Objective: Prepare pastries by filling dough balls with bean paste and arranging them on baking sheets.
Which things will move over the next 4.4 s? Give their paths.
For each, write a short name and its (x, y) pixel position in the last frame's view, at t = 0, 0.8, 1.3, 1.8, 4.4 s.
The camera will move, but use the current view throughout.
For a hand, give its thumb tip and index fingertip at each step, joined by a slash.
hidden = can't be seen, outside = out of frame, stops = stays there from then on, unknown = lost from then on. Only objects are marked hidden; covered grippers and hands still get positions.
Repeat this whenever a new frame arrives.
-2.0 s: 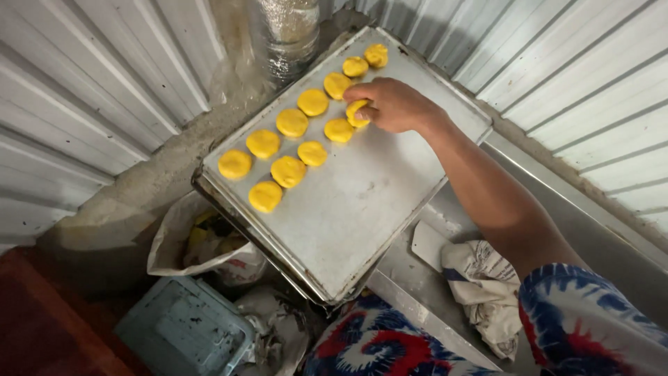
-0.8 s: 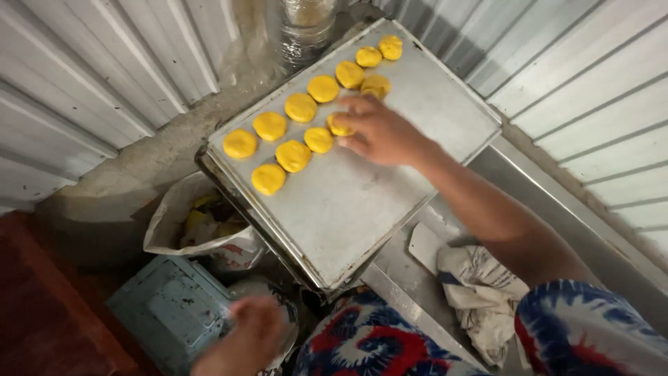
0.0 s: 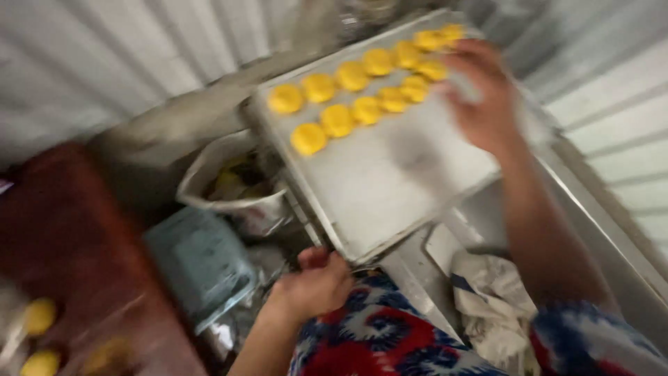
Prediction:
metal baking tray: (397, 146) (385, 111) (398, 102) hidden (446, 134)
yellow dough ball: hidden (332, 341) (380, 318) (429, 361) (374, 345)
left hand: (315, 262)/(301, 263) (293, 250)/(287, 247) (401, 308)/(390, 287) (449, 348)/(440, 325) (386, 328)/(381, 314)
right hand: (437, 88)/(440, 63) (477, 97)/(491, 79) (510, 106)/(514, 115) unknown

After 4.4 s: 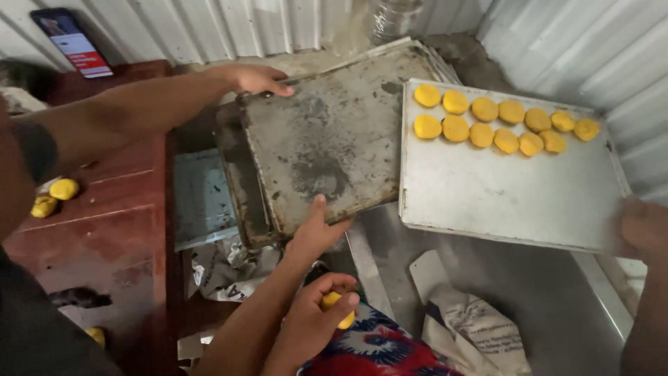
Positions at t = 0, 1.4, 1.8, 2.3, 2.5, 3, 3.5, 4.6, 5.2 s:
metal baking tray: (511, 169) (560, 196) (569, 195) (454, 173) (464, 143) (433, 147) stops
yellow dough ball: (338, 309) (450, 260) (443, 261) (351, 266) (335, 256) (294, 269) (506, 120) (461, 82) (461, 82)
left hand: (354, 299)/(357, 289) (459, 263)/(460, 244) (451, 267)/(454, 252) (366, 256)/(369, 253) (351, 254)/(351, 245) (302, 269)/(304, 255) (267, 248)/(262, 229) (274, 264)/(274, 254) (280, 265)/(277, 255)
right hand: (625, 213)/(629, 212) outside outside (584, 166)/(590, 181) (597, 170)/(610, 178) (313, 276)/(305, 246) (519, 129)/(510, 112) (488, 123)/(486, 107) (473, 128)/(480, 104)

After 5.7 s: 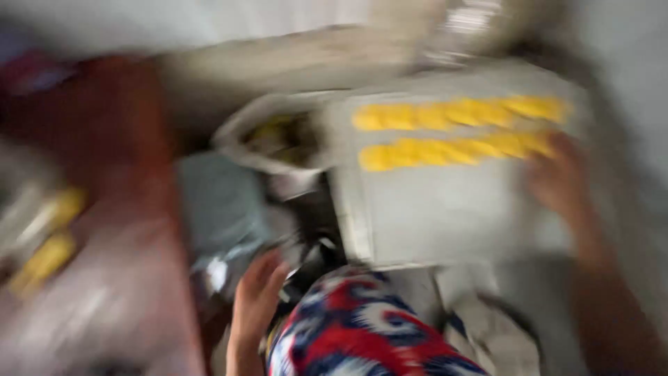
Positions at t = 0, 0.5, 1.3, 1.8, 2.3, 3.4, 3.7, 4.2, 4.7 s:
yellow dough ball: hidden hidden (154, 187) (573, 100) (538, 134) stops
yellow dough ball: (65, 207) (65, 207) (15, 245) hidden hidden (373, 180) (367, 179) (369, 186) (369, 186)
yellow dough ball: (50, 254) (50, 254) hidden hidden (208, 249) (295, 253) (303, 255) (305, 244) (421, 176)
left hand: (280, 270)/(277, 263) (52, 236)/(25, 240) (49, 244)/(20, 239) unknown
right hand: (545, 155)/(545, 135) (450, 175)/(453, 153) (205, 191)/(202, 175) (574, 111)/(594, 92) (442, 173)/(448, 151) (377, 179)/(375, 169) (364, 188)/(370, 170) (390, 179)/(395, 168) (422, 174)/(429, 161)

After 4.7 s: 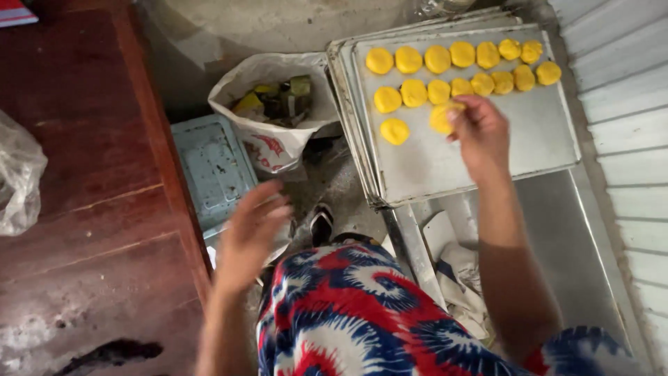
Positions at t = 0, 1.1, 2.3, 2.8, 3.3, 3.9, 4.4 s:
yellow dough ball: (446, 117) (433, 113) (433, 113) (427, 117) (432, 126) (366, 185) (304, 240)
yellow dough ball: hidden (31, 274) (470, 123) hidden hidden hidden hidden
left hand: (282, 220)/(272, 184) (75, 267)/(66, 256) (257, 278)/(251, 268) (377, 200)/(376, 171) (396, 175)/(400, 142) (384, 178)/(389, 151) outside
right hand: (451, 113)/(456, 100) (379, 194)/(374, 175) (474, 130)/(472, 117) (425, 129)/(433, 105) (433, 131)/(430, 107) (411, 134)/(413, 113) unknown

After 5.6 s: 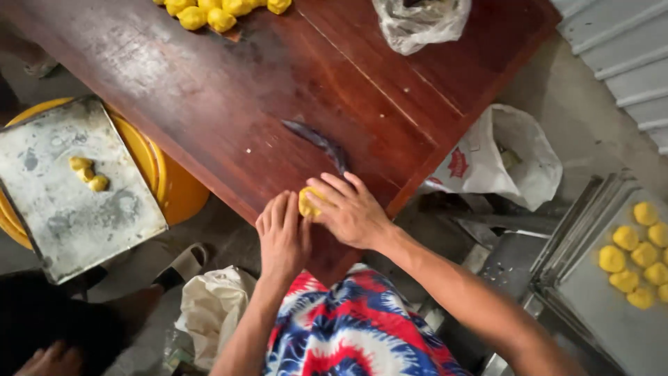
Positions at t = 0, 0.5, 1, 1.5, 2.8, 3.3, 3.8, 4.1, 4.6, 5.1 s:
flattened yellow dough piece: (311, 202) (328, 225) (306, 265) (337, 227) (374, 211) (376, 211) (379, 204) (382, 208) (373, 199) (380, 208)
left hand: (311, 218)/(300, 195) (329, 229)/(319, 203) (311, 277)/(305, 267) (344, 234)/(337, 226) (379, 229)/(370, 213) (376, 216)/(368, 202) (375, 222)/(376, 214) (380, 217)/(377, 199) (376, 221)/(380, 217) (375, 220)/(381, 203)
right hand: (315, 219)/(305, 191) (331, 231)/(334, 219) (336, 173)/(347, 171) (392, 170)/(387, 166) (388, 240)/(383, 231) (389, 228)/(375, 205) (389, 215)/(378, 207) (390, 214)/(381, 198) (387, 218)/(375, 207) (384, 218)/(376, 196)

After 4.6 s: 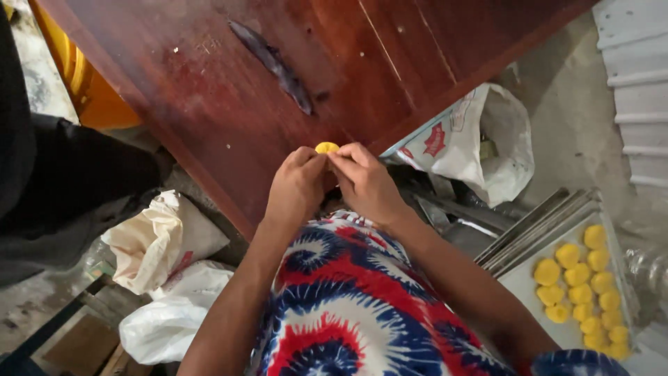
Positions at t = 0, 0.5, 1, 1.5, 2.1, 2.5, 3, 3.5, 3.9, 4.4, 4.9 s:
yellow dough ball: (557, 312) (557, 312) (557, 312) (557, 312) (557, 312) (557, 312) (572, 330) (589, 352) (575, 342) (556, 330) (556, 330)
flattened yellow dough piece: (327, 149) (332, 160) (356, 118) (364, 127) (627, 375) (560, 358) (567, 360) (574, 363) (568, 343) hidden hidden
left hand: (323, 173)/(328, 170) (321, 170)/(333, 153) (312, 128)/(315, 114) (356, 151)/(361, 142) (335, 161)/(323, 150) (492, 256)/(508, 250) (531, 315)/(539, 308) (489, 269)/(488, 260) (476, 257)/(485, 249) (415, 224)/(415, 212) (279, 79)/(288, 61)
right hand: (336, 172)/(326, 157) (333, 173)/(330, 145) (354, 130)/(355, 111) (362, 143)/(360, 138) outside (571, 374)/outside (551, 338)/(565, 330) (566, 346)/(585, 337) (566, 341)/(585, 340) (529, 351)/(551, 345) (594, 240)/(603, 207)

